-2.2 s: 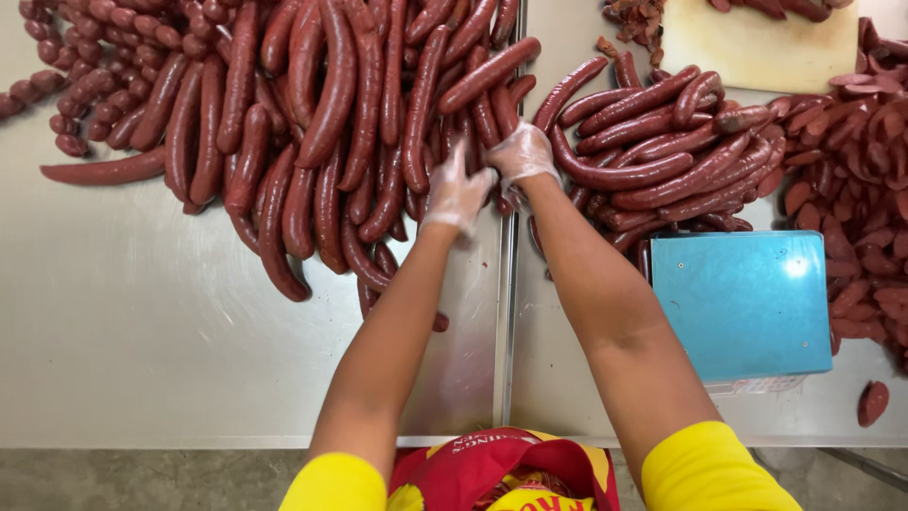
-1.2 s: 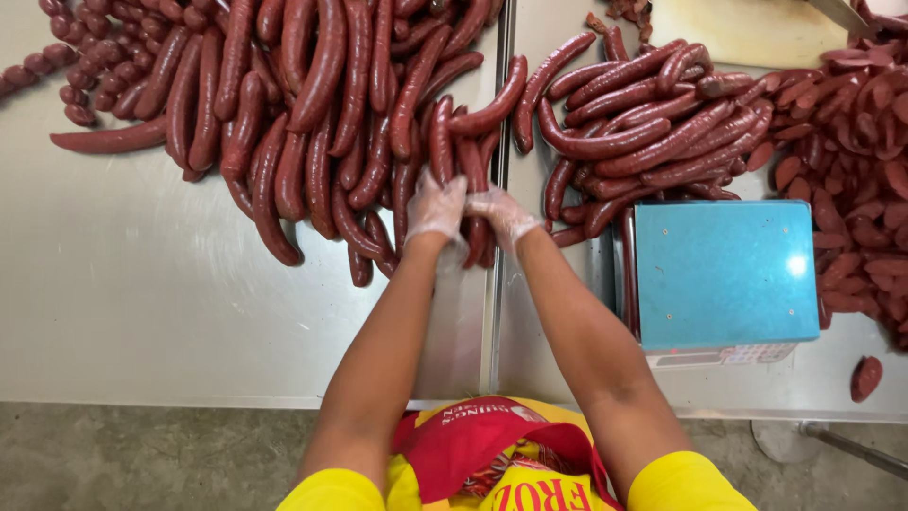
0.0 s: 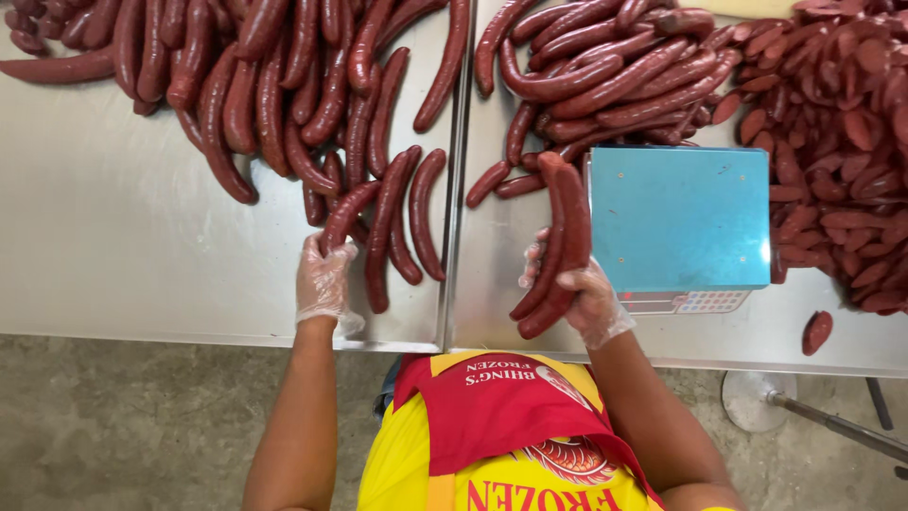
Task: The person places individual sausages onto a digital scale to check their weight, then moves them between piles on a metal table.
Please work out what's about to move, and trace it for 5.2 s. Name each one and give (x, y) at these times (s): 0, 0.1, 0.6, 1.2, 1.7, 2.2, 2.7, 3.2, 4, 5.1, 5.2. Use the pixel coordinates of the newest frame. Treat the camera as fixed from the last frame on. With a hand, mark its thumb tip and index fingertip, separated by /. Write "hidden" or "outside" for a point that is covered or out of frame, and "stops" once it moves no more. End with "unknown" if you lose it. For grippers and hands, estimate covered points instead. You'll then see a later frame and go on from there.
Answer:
curved red sausage: (345, 216) (351, 212) (651, 209) (709, 206) (724, 156) (714, 58) hidden hidden hidden hidden hidden
long red sausage: (555, 244) (575, 246) (764, 305) (809, 344) (796, 332) (767, 288) (707, 213) (700, 208) (687, 57) hidden hidden
long curved red sausage: (575, 253) (602, 259) (809, 316) (862, 359) (850, 348) (824, 290) (833, 312) (842, 318) (811, 312) (702, 230) (697, 231)
left hand: (355, 248)/(343, 235) (366, 242)/(353, 226) (635, 231)/(623, 224) (669, 207)/(663, 181) (683, 178)/(693, 134) (762, 276)/(787, 225) (700, 205)/(709, 166) (678, 200)/(675, 172) (647, 100)/(678, 59) (365, 280)/(356, 273) (374, 293)/(363, 287)
right hand: (566, 280)/(544, 232) (590, 287)/(566, 236) (765, 320)/(766, 280) (814, 362)/(814, 328) (798, 352)/(796, 315) (761, 292)/(779, 261) (784, 314)/(799, 283) (791, 320)/(813, 288) (764, 321)/(775, 291) (700, 223)/(706, 193) (671, 245)/(679, 206)

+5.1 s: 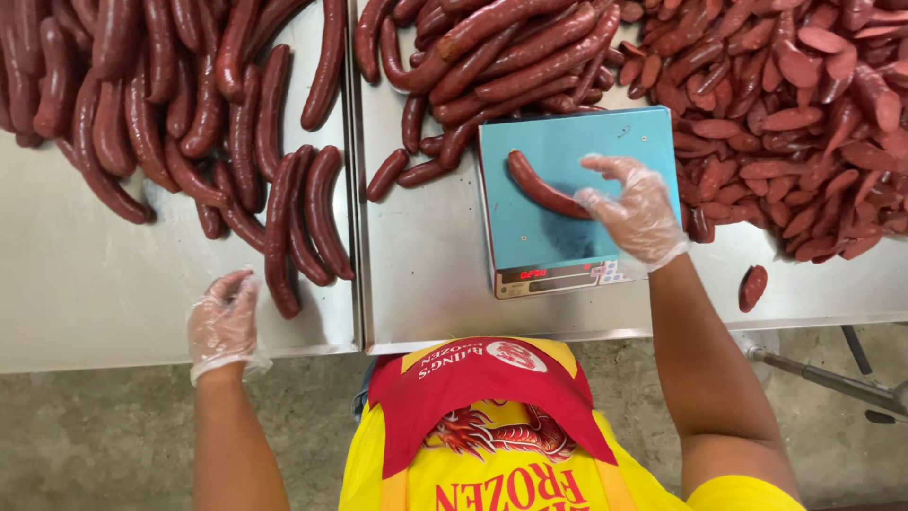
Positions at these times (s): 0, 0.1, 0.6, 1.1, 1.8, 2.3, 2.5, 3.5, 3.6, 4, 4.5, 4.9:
long curved red sausage: (566, 204) (564, 206) (525, 86) outside outside hidden hidden hidden hidden hidden hidden hidden
long slender red sausage: (278, 234) (278, 234) (278, 234) (242, 221) (368, 208) (573, 182) (577, 179) (555, 79) (548, 29) (516, 21) (516, 21) hidden
curved red sausage: (298, 223) (298, 223) (298, 223) (298, 223) (420, 224) (693, 357) (705, 387) (675, 324) (671, 315) (614, 253) (567, 188) (567, 188)
shorter curved red sausage: (319, 214) (319, 214) (319, 214) (319, 214) (439, 215) (686, 358) (706, 389) (685, 329) (681, 324) (631, 271) (666, 292) (660, 293)
left hand: (252, 281)/(247, 274) (260, 294)/(255, 288) (250, 276)/(248, 265) (260, 249)/(227, 225) (370, 247)/(371, 208) (562, 177)/(558, 147) (523, 155)/(517, 130) (545, 105)/(541, 66) (542, 60)/(527, 17) (626, 280)/(629, 228) (575, 171)/(559, 128) (566, 196)/(551, 154)
right hand: (585, 196)/(589, 164) (561, 221)/(564, 179) (555, 113)/(541, 75) (329, 194)/(322, 170) (422, 242)/(420, 227) (707, 355)/(702, 325) (722, 387)/(716, 359) (679, 330)/(672, 299) (673, 326)/(665, 296) (607, 292)/(619, 259) (635, 308)/(652, 271) (633, 310)/(648, 274)

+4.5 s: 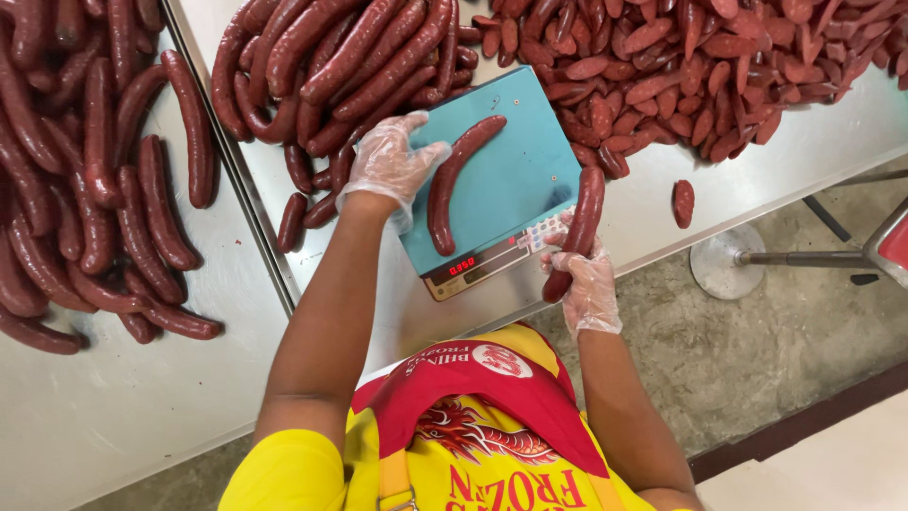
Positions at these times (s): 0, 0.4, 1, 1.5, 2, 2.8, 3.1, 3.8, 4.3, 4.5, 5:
curved red sausage: (447, 173) (447, 173) (343, 17) hidden hidden hidden hidden hidden hidden hidden hidden
shorter curved red sausage: (582, 236) (578, 238) (558, 242) (466, 205) (446, 186) (422, 166) (269, 21) hidden hidden hidden hidden
left hand: (447, 152)/(422, 117) (450, 178)/(426, 143) (366, 45)/outside (480, 231)/(480, 188) (406, 169)/(394, 148) (421, 190)/(412, 160) (293, 42)/(265, 6) (243, 279)/(259, 264) (196, 380)/(209, 374) (184, 404)/(196, 395) (119, 409)/(134, 397)
right hand: (556, 260)/(565, 219) (557, 263)/(564, 223) (538, 270)/(543, 227) (475, 277)/(472, 224) (595, 305)/(593, 303) (557, 310)/(555, 305) (544, 314)/(540, 308) (486, 333)/(488, 341) (488, 391)/(497, 391) (437, 378)/(457, 380) (141, 308)/(143, 279)

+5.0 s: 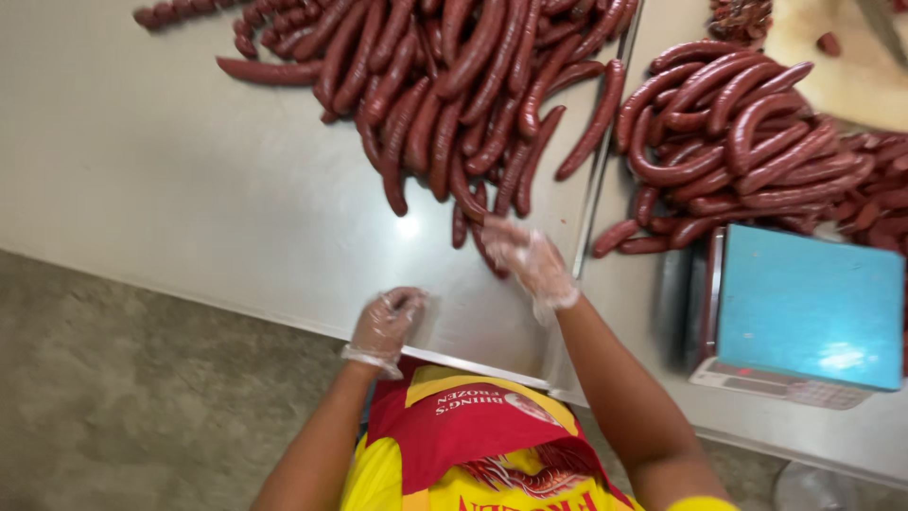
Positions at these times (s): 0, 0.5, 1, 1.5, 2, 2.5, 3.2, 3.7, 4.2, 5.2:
long arched red sausage: hidden (476, 122) (500, 257) (813, 355) outside outside outside outside outside hidden
left hand: (416, 302)/(420, 297) (335, 261)/(343, 259) (386, 171)/(395, 169) (433, 226)/(441, 225) (419, 268)/(421, 264) (511, 287)/(508, 284) (482, 321)/(479, 321) (455, 328)/(453, 326) (408, 270)/(406, 270) (517, 55)/(504, 13)
right hand: (495, 244)/(492, 219) (472, 161)/(480, 151) (503, 304)/(508, 297) (753, 379)/(778, 359) (887, 314)/outside outside (777, 247)/(798, 234) (786, 148)/(849, 103) (748, 149)/(778, 118) (605, 123)/(627, 102)

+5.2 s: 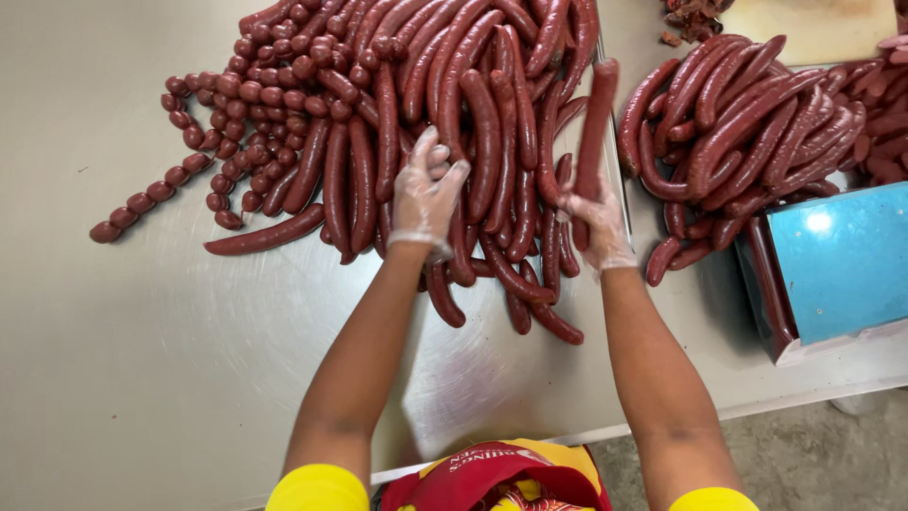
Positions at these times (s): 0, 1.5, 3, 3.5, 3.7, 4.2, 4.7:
thick red sausage: (487, 142) (496, 344) outside stops
long red sausage: (593, 149) (638, 351) (877, 306) (865, 262) (865, 262) (851, 260) (848, 155)
long thick red sausage: hidden (669, 334) outside outside outside outside outside
left hand: (463, 169)/(436, 133) (487, 349)/(499, 324) (875, 307)/(842, 290) (831, 239)/(803, 218) (816, 222)/(787, 212) (818, 274)/(800, 251) outside/(881, 210)
right hand: (565, 200)/(576, 168) (626, 377)/(622, 330) outside/(885, 311) (890, 400)/(903, 376) outside (902, 394)/outside (886, 344)/(888, 318)

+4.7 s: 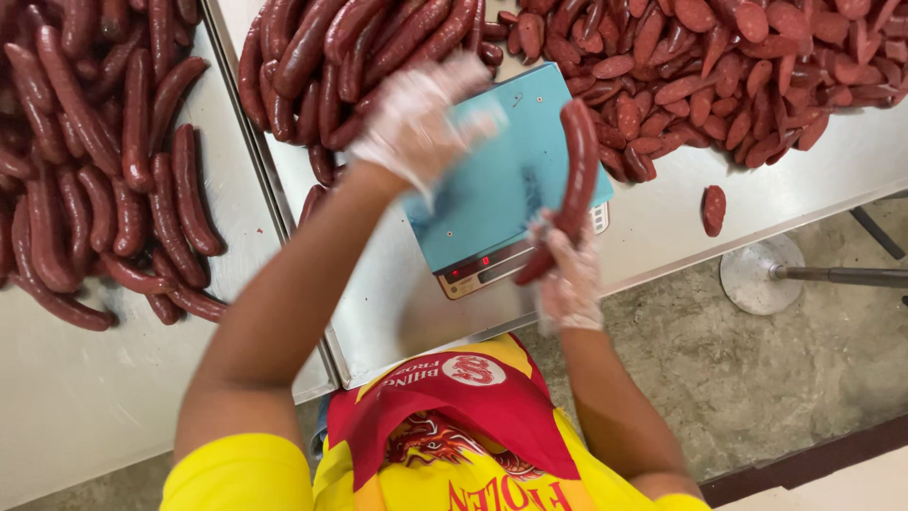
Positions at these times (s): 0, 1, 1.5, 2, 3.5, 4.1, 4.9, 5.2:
long thick red sausage: (577, 196) (461, 174) (475, 156) hidden hidden hidden hidden hidden
left hand: (495, 122)/(469, 74) (427, 114)/(399, 42) (469, 178)/(464, 143) (374, 60)/outside outside (1, 21)/outside outside outside
right hand: (543, 234)/(562, 201) (642, 270)/(650, 248) (586, 275)/(591, 255) (565, 275)/(563, 255) (157, 325)/(160, 309) (96, 284)/(106, 264) (163, 173)/(181, 123) (181, 174)/(193, 142)

